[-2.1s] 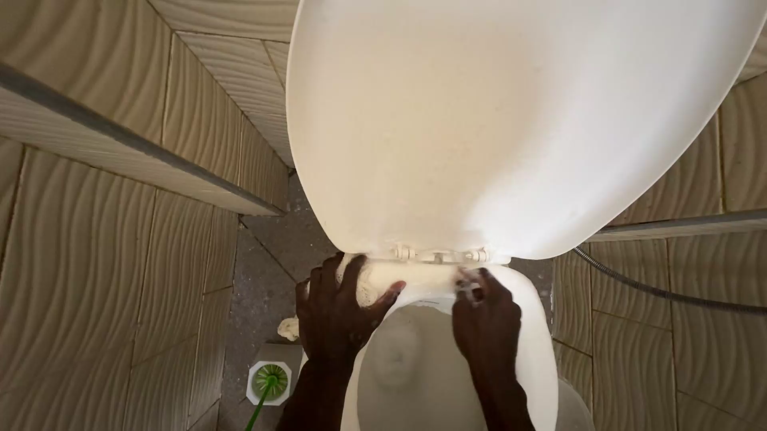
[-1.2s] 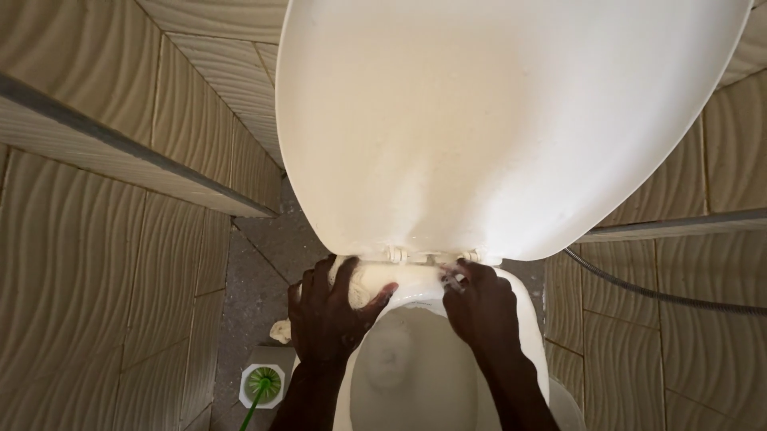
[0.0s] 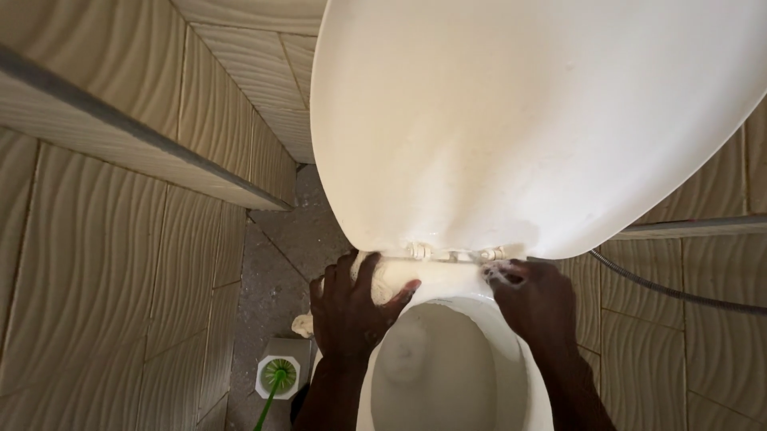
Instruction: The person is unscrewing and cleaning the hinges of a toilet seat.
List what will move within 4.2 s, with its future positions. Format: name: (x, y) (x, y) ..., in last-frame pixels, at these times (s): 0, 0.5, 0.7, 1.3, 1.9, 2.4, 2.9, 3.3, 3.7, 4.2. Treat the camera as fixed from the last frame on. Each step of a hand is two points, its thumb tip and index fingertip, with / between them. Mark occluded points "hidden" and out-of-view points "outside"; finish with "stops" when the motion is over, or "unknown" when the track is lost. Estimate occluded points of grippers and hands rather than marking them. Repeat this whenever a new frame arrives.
small thin metal tool: (493, 271) (484, 272) (479, 272) (490, 274) (502, 284) (495, 262) (500, 271) (499, 277) (505, 275) (511, 249)
right hand: (488, 273)/(495, 272) (483, 276)/(484, 273) (476, 275)/(479, 274) (498, 283)/(497, 280) (504, 301)/(506, 300) (496, 277)/(498, 265) (499, 291)/(503, 279) (502, 285)/(504, 281) (509, 286)/(495, 275) (514, 260)/(503, 246)

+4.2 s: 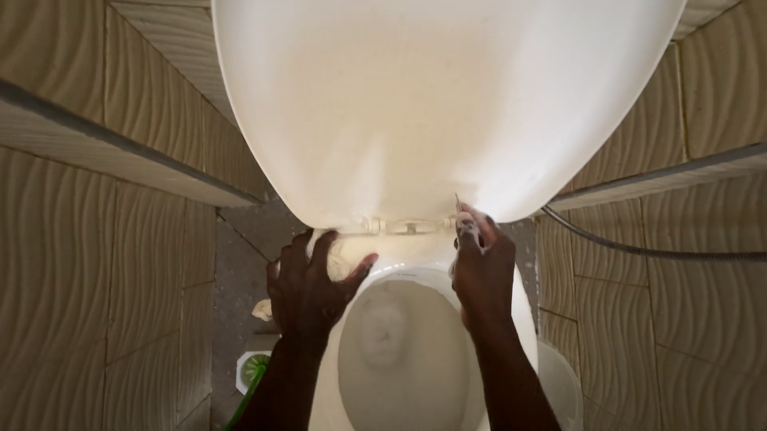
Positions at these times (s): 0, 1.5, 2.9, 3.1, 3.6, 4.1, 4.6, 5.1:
small thin metal tool: (459, 210) (452, 243) (454, 240) (457, 234) (459, 231) (458, 247) (461, 235) (463, 239)
right hand: (461, 219)/(453, 208) (453, 252)/(446, 240) (456, 257)/(451, 239) (459, 246)/(457, 230) (463, 245)/(461, 226) (463, 268)/(460, 246) (463, 248)/(460, 230) (466, 256)/(468, 238)

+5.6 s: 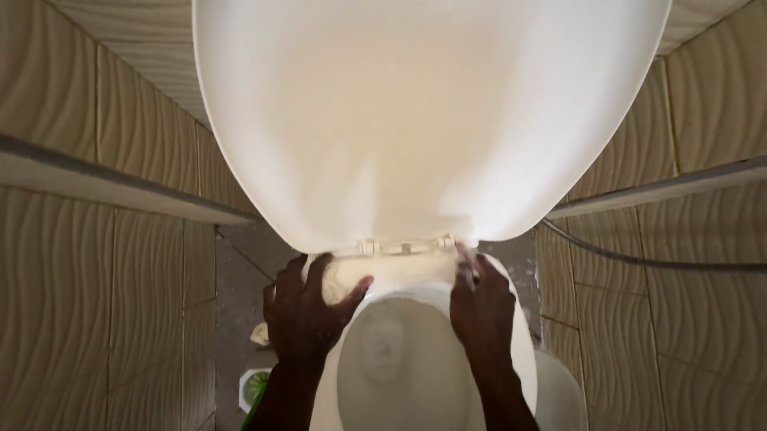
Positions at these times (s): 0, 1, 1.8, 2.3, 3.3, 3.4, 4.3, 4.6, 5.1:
small thin metal tool: (460, 254) (516, 234) (526, 273) (460, 258) (466, 251) (468, 249) (461, 260) (470, 259) (472, 254)
left hand: (367, 279)/(326, 256) (370, 280)/(320, 253) (371, 279)/(328, 256) (373, 283)/(324, 251) (375, 285)/(329, 260) (375, 284)/(330, 264) stops
right hand: (463, 266)/(464, 253) (508, 222)/(504, 234) (522, 273)/(518, 275) (471, 278)/(467, 270) (471, 263)/(475, 254) (471, 269)/(478, 257) (461, 287)/(468, 261) (470, 278)/(474, 259) (476, 261)/(483, 267)

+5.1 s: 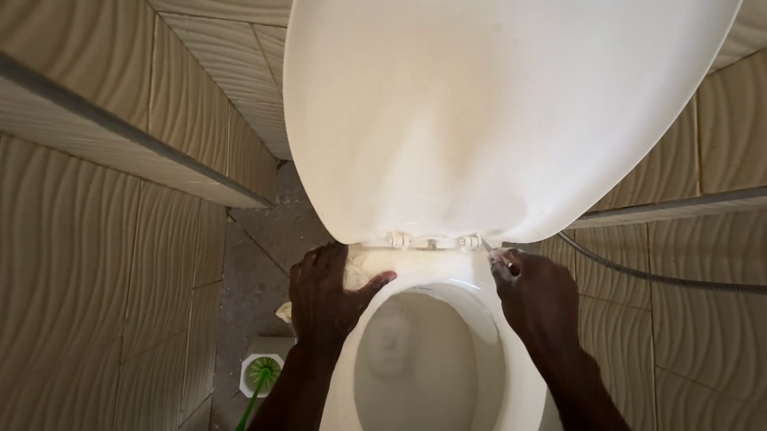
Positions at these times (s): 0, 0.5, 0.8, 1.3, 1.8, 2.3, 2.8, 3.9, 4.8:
small thin metal tool: (491, 250) (484, 243) (483, 253) (478, 261) (479, 254) (486, 253) (482, 252) hidden (428, 232)
right hand: (496, 257)/(500, 264) (487, 249)/(495, 265) (488, 265)/(493, 265) (483, 275)/(494, 271) (487, 268)/(487, 258) (491, 270)/(487, 251) (490, 270)/(484, 249) (485, 224)/(492, 221) (433, 241)/(438, 234)

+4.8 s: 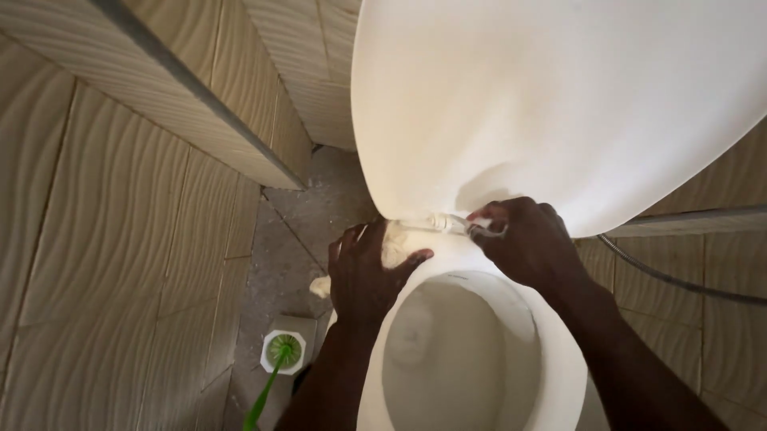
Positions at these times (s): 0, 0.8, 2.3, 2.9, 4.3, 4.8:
small thin metal tool: (465, 221) (449, 240) (450, 235) (447, 242) (447, 234) (460, 232)
right hand: (471, 231)/(475, 225) (436, 254)/(449, 240) (450, 247)/(452, 245) (450, 252)/(450, 252) (445, 247)/(449, 227) (467, 242)/(467, 241)

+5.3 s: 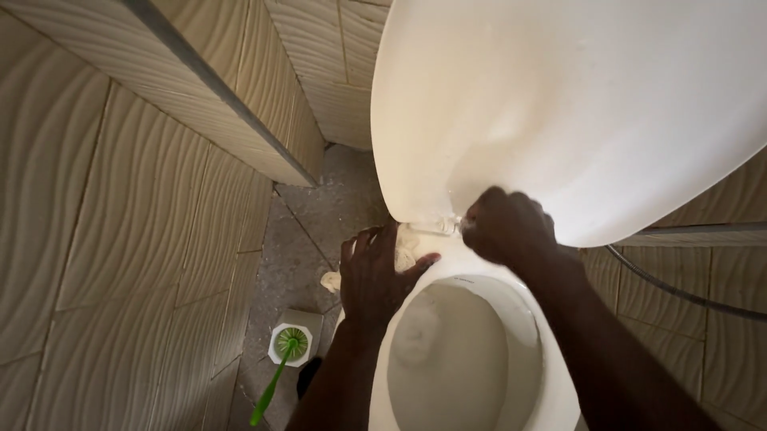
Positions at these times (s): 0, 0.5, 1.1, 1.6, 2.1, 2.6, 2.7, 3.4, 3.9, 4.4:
small thin metal tool: (461, 220) (458, 248) (453, 242) (459, 235) (451, 244) (453, 235) (454, 236) (451, 241) stops
right hand: (471, 223)/(474, 224) (462, 259)/(468, 252) (452, 259)/(456, 246) (455, 251)/(460, 235) (449, 261)/(452, 245) (450, 250)/(456, 236) (452, 253)/(459, 237) (449, 259)/(454, 243) stops

